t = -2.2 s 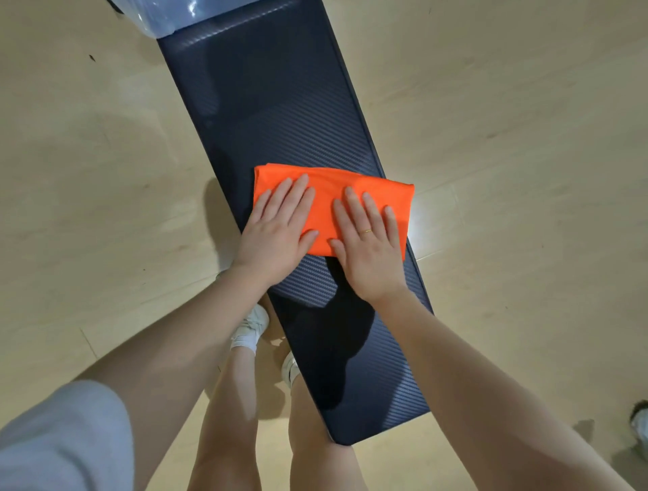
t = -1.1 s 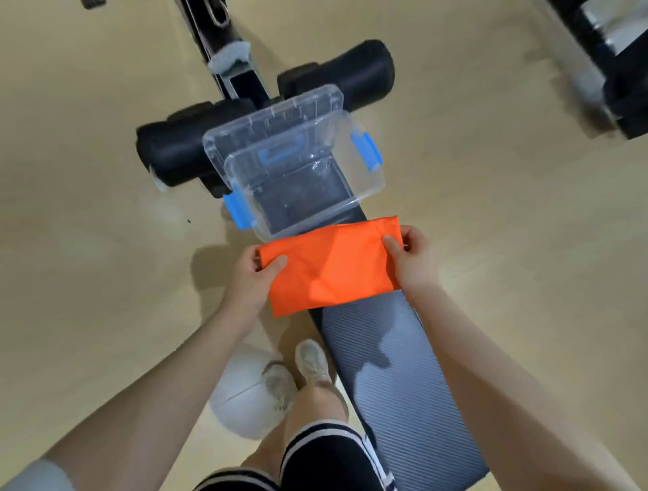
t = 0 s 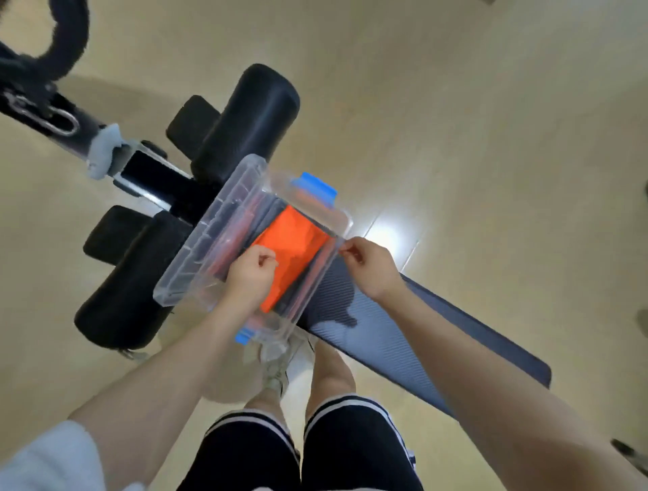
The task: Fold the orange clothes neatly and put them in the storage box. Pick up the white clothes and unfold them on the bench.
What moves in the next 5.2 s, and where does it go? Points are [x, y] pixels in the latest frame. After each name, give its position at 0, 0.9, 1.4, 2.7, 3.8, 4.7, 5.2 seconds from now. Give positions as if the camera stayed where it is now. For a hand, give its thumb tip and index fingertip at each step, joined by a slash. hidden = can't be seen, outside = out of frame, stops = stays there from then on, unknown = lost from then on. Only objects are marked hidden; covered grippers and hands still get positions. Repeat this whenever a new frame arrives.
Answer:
white sleeveless shirt: hidden [476, 383] [476, 383] outside outside outside outside
left hand: [269, 263]/[277, 258] outside [551, 418]/[550, 420] outside outside outside outside
right hand: [347, 253]/[340, 251] outside [522, 442]/[516, 442] outside outside outside outside

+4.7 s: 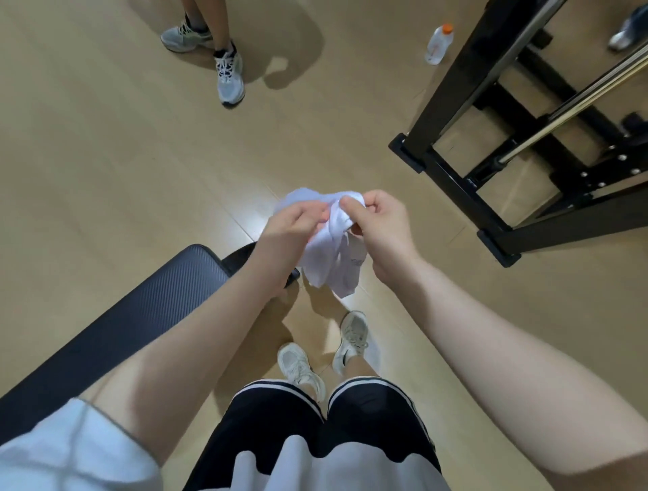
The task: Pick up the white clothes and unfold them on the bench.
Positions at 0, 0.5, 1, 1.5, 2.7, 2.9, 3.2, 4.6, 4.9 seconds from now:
white sleeveless shirt: [329, 241] [337, 260] [315, 243] [317, 256] [347, 282] [337, 279] [320, 254] [354, 288] [357, 277]
left hand: [325, 210]/[334, 212] [335, 230]/[333, 239] [304, 193]/[314, 197] [259, 216]/[264, 219] [335, 253]/[331, 269] [333, 222]/[334, 239] [330, 224]/[336, 221] [340, 291]/[324, 303] [328, 270]/[328, 266]
right hand: [343, 203]/[351, 214] [346, 216]/[343, 212] [331, 268]/[344, 278] [379, 233]/[384, 241] [388, 223]/[400, 240] [390, 215]/[384, 216] [326, 277]/[318, 260] [404, 267]/[402, 260] [417, 278]/[414, 271]

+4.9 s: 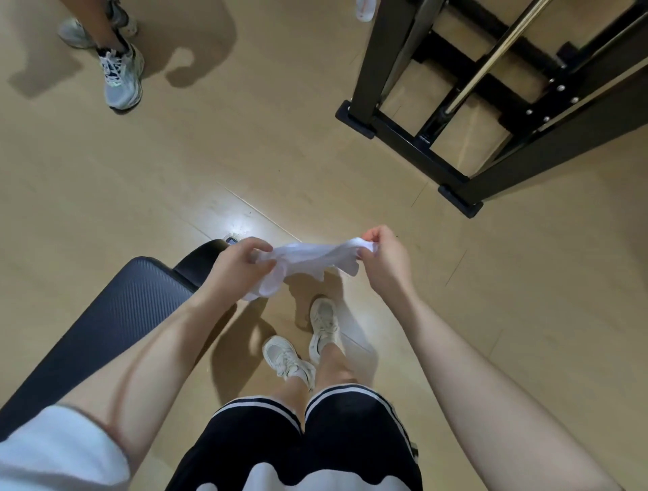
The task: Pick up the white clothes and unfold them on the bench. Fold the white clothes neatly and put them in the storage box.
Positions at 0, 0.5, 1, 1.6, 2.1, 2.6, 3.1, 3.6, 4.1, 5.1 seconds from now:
white sleeveless shirt: [309, 259] [327, 237] [318, 207] [207, 210] [116, 324] [37, 415] [38, 428] [67, 421] [103, 393] [66, 415]
left hand: [271, 258]/[272, 254] [238, 228]/[242, 213] [251, 158]/[253, 158] [102, 212]/[125, 212] [12, 355]/[14, 353] outside outside [86, 490]/[93, 486] [122, 447]/[120, 447] [84, 456]/[90, 445]
right hand: [366, 248]/[361, 241] [407, 212]/[399, 206] [402, 189]/[389, 192] [269, 262]/[271, 269] [129, 401]/[121, 403] outside outside [154, 423]/[147, 432] [171, 383]/[167, 388] [176, 371]/[173, 376]

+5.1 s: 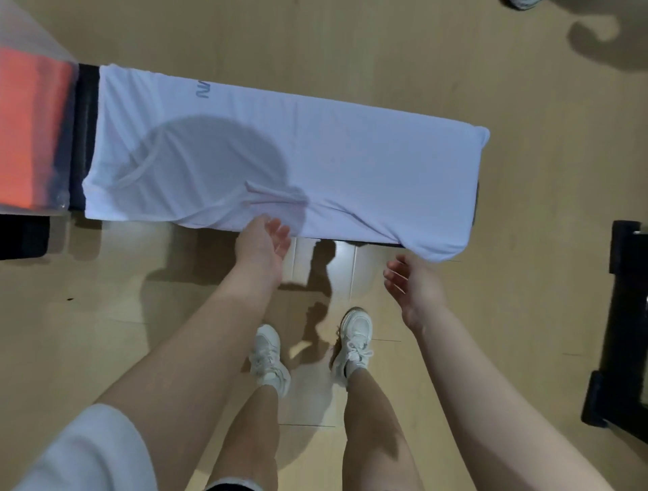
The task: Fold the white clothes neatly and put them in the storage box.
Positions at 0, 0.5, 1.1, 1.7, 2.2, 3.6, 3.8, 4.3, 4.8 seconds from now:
white sleeveless shirt: [289, 165] [295, 164] [326, 163] [323, 163] [319, 162] [283, 160] [276, 159] [262, 153] [278, 152]
left hand: [268, 217]/[275, 212] [399, 235]/[405, 215] [401, 217]/[394, 219] [389, 211]/[383, 211] [387, 201]/[382, 204] [236, 206]/[236, 208] [228, 189]/[230, 188] [164, 215]/[171, 214] [211, 87]/[219, 100]
right hand: [401, 258]/[395, 258] [441, 250]/[432, 245] [487, 212]/[485, 210] [471, 208]/[467, 209] [449, 221]/[454, 220] [272, 208]/[276, 201] [281, 188]/[282, 193] [262, 176]/[265, 177] [300, 86]/[295, 87]

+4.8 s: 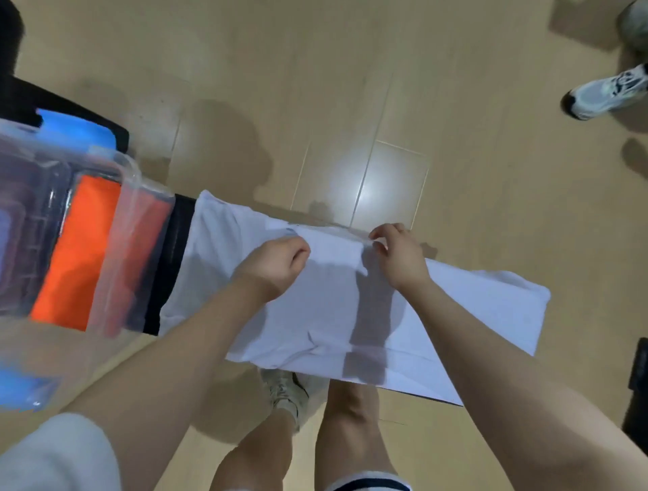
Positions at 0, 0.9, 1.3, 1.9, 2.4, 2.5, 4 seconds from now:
white sleeveless shirt: [349, 304] [366, 288] [372, 304] [365, 307] [372, 312] [382, 315] [387, 320]
left hand: [300, 248]/[304, 255] [360, 215]/[353, 223] [348, 260]/[347, 259] [412, 302]/[416, 283] [388, 323]/[405, 310] [388, 324]/[407, 310] [371, 285]/[374, 283]
right hand: [381, 241]/[373, 235] [383, 231]/[391, 233] [425, 290]/[425, 278] [487, 284]/[471, 287] [543, 309]/[535, 296] [560, 309]/[548, 304] [377, 271]/[369, 249]

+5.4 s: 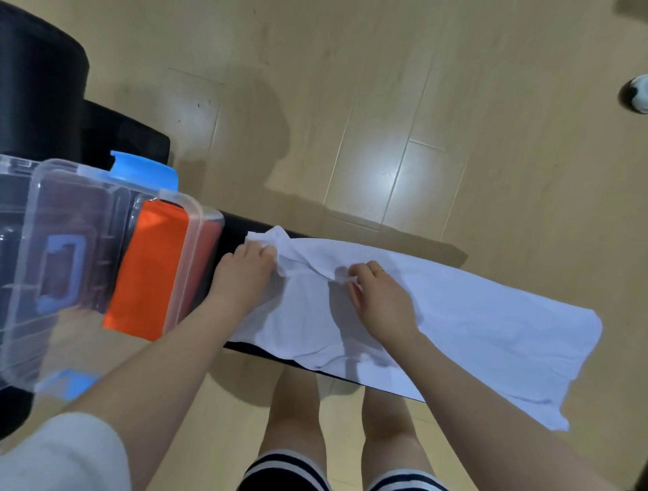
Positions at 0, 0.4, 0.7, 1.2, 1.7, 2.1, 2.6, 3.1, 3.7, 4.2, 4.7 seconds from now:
white sleeveless shirt: [410, 319] [416, 320] [399, 317] [376, 312] [402, 314] [402, 318] [399, 324] [390, 327] [384, 329] [382, 318] [399, 328]
left hand: [259, 266]/[264, 248] [267, 248]/[258, 235] [254, 285]/[261, 285] [237, 231]/[241, 241] [261, 266]/[273, 240] [267, 253]/[263, 225] [278, 292]/[264, 261] [233, 333]/[220, 333] [214, 339]/[211, 344] [385, 385]/[391, 370] [388, 354]/[379, 355]
right hand: [349, 278]/[352, 270] [367, 265]/[368, 267] [342, 254]/[343, 252] [349, 245]/[347, 244] [375, 297]/[383, 289] [374, 331]/[374, 300] [357, 343]/[362, 313] [349, 358]/[343, 342] [341, 350]/[340, 336] [456, 401]/[452, 385] [538, 410]/[535, 407]

